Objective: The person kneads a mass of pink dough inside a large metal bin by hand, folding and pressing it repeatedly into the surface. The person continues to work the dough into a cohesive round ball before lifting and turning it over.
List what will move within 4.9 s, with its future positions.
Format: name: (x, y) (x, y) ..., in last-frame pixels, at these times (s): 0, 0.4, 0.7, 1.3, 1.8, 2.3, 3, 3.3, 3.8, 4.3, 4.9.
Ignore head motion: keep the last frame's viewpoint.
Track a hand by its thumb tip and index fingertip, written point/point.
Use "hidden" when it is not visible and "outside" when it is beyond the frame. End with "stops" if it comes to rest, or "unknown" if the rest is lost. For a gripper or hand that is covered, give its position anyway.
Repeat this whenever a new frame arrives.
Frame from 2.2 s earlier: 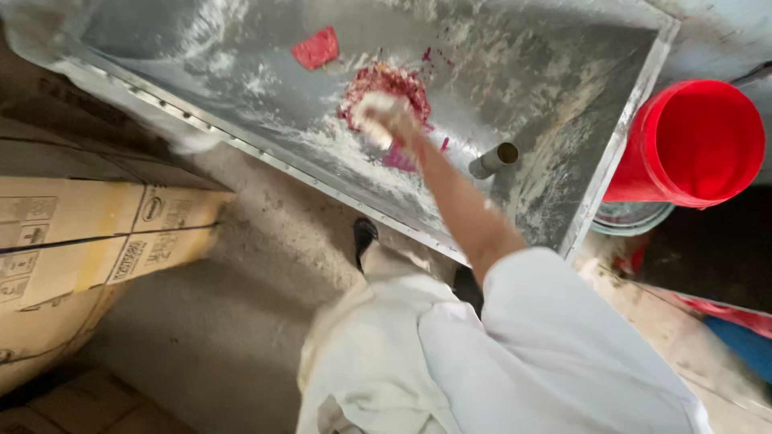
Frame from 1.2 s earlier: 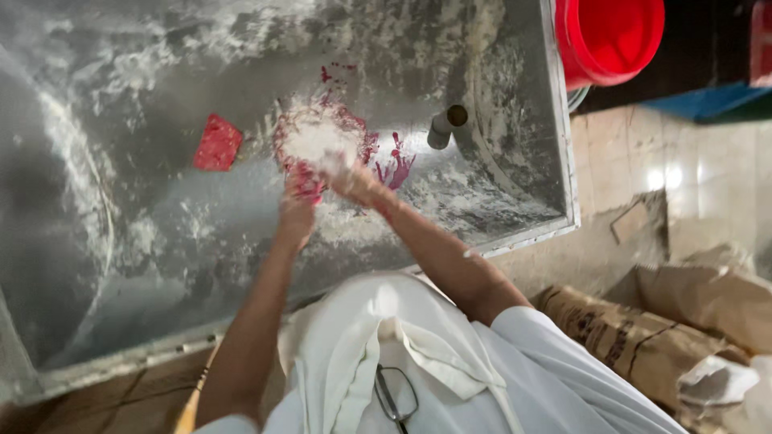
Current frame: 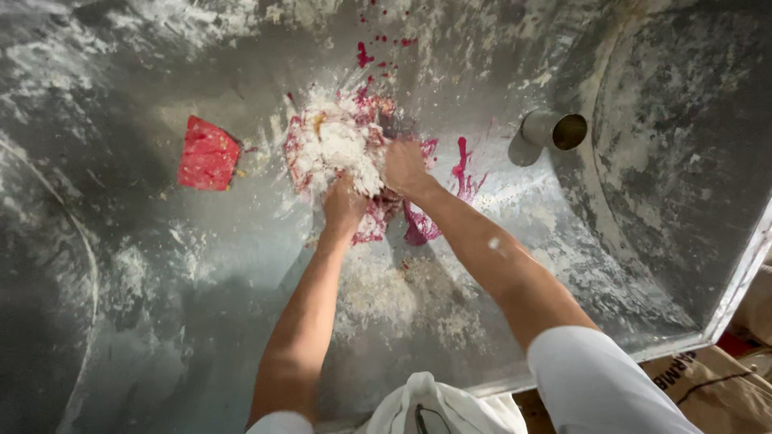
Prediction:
pink dough: (341, 154) (357, 159) (365, 201) (391, 175) (402, 130) (410, 211) (425, 135) (409, 147) (393, 175) (389, 145) (395, 196)
left hand: (359, 192)/(349, 167) (310, 129)/(294, 110) (357, 181)/(339, 169) (365, 194)/(376, 170) (378, 131)/(370, 100) (402, 268)/(400, 236) (389, 161)/(372, 127) (384, 153)/(378, 123) (365, 192)/(359, 169) (363, 141)/(353, 129) (402, 233)/(402, 225)
right hand: (386, 161)/(373, 153) (369, 101)/(361, 77) (368, 174)/(368, 158) (407, 193)/(407, 164) (414, 130)/(418, 95) (447, 252)/(461, 210) (415, 138)/(421, 117) (417, 134)/(426, 113) (413, 196)/(393, 179) (396, 141)/(400, 119) (458, 182)/(436, 171)

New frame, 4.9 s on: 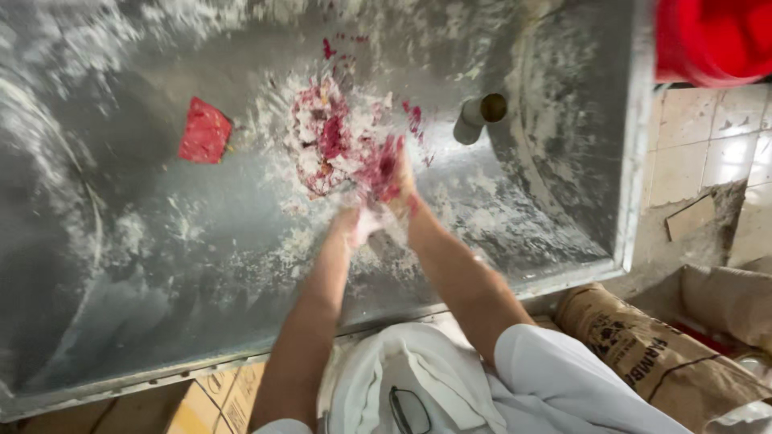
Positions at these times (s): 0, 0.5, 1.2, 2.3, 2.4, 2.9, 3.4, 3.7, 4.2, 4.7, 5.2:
pink dough: (340, 142) (347, 153) (347, 153) (347, 153) (347, 153) (347, 153) (347, 153) (347, 153) (344, 126) (347, 166) (341, 133)
open metal can: (484, 110) (484, 110) (484, 110) (388, 250) (384, 250) (495, 174) (725, 8) hidden hidden hidden hidden
left hand: (351, 188)/(352, 184) (314, 164)/(329, 159) (284, 197)/(278, 212) (361, 188)/(364, 184) (362, 186)/(366, 184) (345, 193)/(341, 186) (319, 212)/(305, 213) (336, 169)/(327, 168) (315, 100)/(316, 80) (341, 172)/(341, 143) (315, 122)/(316, 91)
right hand: (399, 135)/(381, 131) (316, 204)/(318, 193) (453, 161)/(458, 139) (374, 240)/(373, 228) (372, 242)/(373, 228) (524, 185)/(518, 181) (748, 12)/(752, 3) (753, 6)/outside (347, 71)/(345, 64) (361, 186)/(352, 147) (342, 122)/(347, 87)

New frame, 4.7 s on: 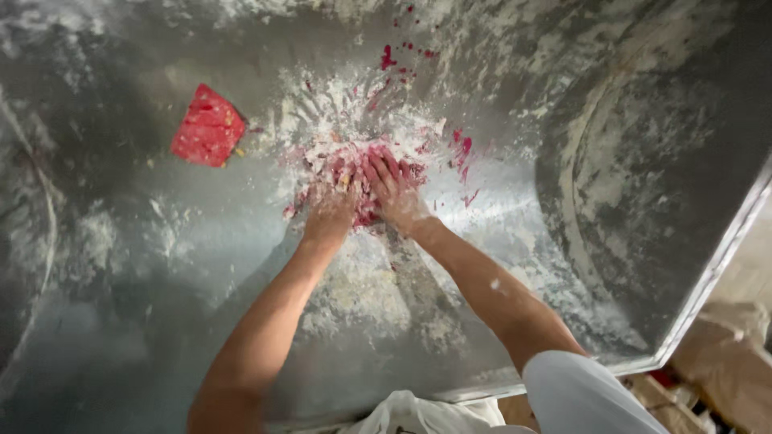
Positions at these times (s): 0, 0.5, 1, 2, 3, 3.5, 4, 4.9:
pink dough: (358, 178) (356, 135) (346, 179) (348, 188) (353, 148) (352, 143) (353, 140) (392, 128)
red plastic dough scraper: (209, 128) (209, 128) (209, 128) (209, 128) (209, 128) (170, 70) (167, 72) (198, 66)
left hand: (350, 183)/(355, 151) (325, 114)/(332, 77) (327, 225)/(339, 196) (332, 243)/(343, 212) (350, 180)/(350, 146) (237, 113)/(225, 96) (160, 93)/(135, 79) (389, 109)/(386, 93)
right hand: (370, 202)/(367, 157) (358, 121)/(371, 78) (376, 225)/(365, 193) (387, 231)/(382, 207) (383, 192)/(379, 156) (379, 150)/(387, 118) (359, 157)/(373, 119) (418, 117)/(422, 100)

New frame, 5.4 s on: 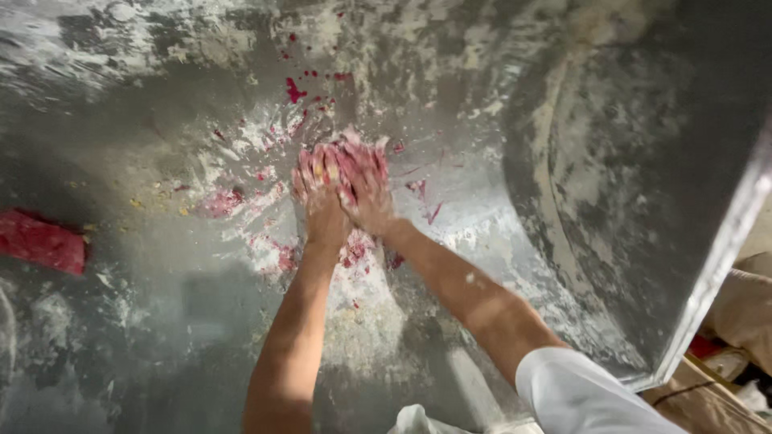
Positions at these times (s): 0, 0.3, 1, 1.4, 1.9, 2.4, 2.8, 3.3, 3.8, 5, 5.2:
pink dough: (344, 187) (348, 163) (354, 189) (365, 178) (370, 217) (371, 175) (356, 158) (375, 190) (348, 216) (328, 193) (329, 180)
left hand: (351, 186)/(329, 150) (334, 138)/(323, 112) (353, 210)/(344, 182) (352, 160)/(342, 143) (368, 257)/(358, 220) (367, 180)/(360, 149) (354, 165)/(343, 139) (377, 197)/(367, 165) (355, 228)/(342, 195) (265, 171)/(235, 152) (304, 176)/(296, 158)
right hand: (335, 184)/(339, 148) (334, 124)/(344, 102) (353, 208)/(347, 184) (352, 132)/(363, 126) (394, 241)/(398, 226) (371, 158)/(377, 143) (361, 168)/(371, 140) (393, 170)/(411, 141) (351, 215)/(365, 201) (336, 149)/(353, 129) (344, 139)/(352, 160)

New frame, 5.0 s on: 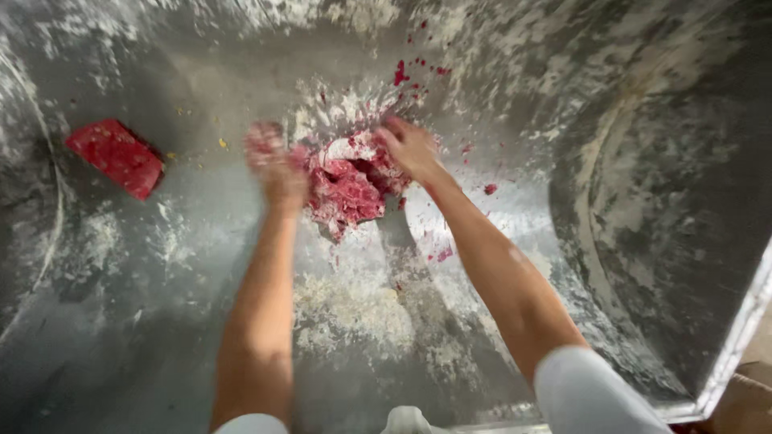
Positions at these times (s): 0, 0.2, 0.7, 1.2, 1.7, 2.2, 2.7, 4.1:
pink dough: (350, 183) (353, 171) (362, 239) (371, 191) (369, 250) (364, 205) (388, 47) (436, 190)
left hand: (293, 152)/(267, 128) (329, 163)/(324, 145) (358, 252)/(354, 214) (372, 190)/(363, 166) (359, 277)/(359, 233) (365, 223)/(350, 188) (364, 76)/(371, 29) (439, 183)/(442, 152)
right hand: (368, 139)/(385, 126) (377, 131)/(379, 155) (361, 247)/(375, 215) (382, 170)/(400, 171) (377, 275)/(388, 232) (365, 207)/(375, 176) (401, 75)/(402, 33) (455, 150)/(462, 148)

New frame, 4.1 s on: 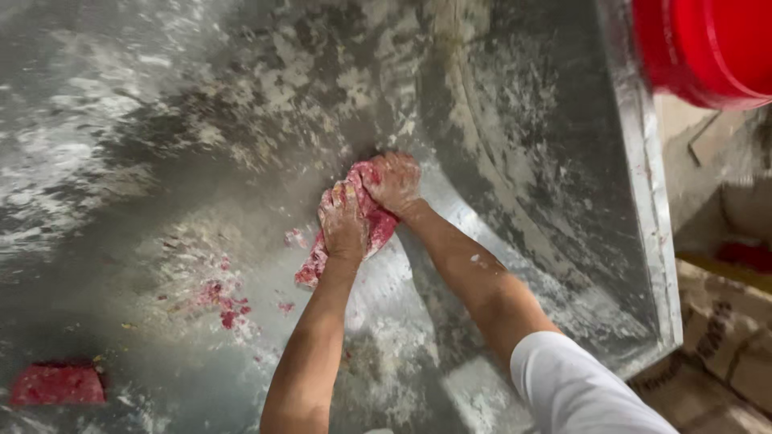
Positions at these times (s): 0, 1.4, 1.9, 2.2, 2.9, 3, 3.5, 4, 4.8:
pink dough: (359, 215) (281, 247) (270, 225) (347, 319) (366, 303) (371, 306) (353, 264) (360, 311) (258, 227)
red plastic dough scraper: (57, 385) (57, 385) (57, 385) (57, 385) (57, 385) (57, 385) (57, 385) (57, 385) (94, 364)
left hand: (359, 208)/(348, 181) (242, 209)/(217, 206) (254, 231)/(225, 212) (343, 341)/(322, 317) (370, 312)/(349, 289) (367, 304)/(347, 281) (345, 267)/(328, 251) (377, 313)/(353, 284) (159, 335)/(125, 326)
right hand: (363, 173)/(372, 167) (253, 223)/(259, 190) (291, 224)/(276, 206) (376, 331)/(354, 311) (361, 292)/(363, 269) (360, 279)/(365, 262) (351, 241)/(364, 234) (365, 297)/(368, 273) (273, 241)/(270, 187)

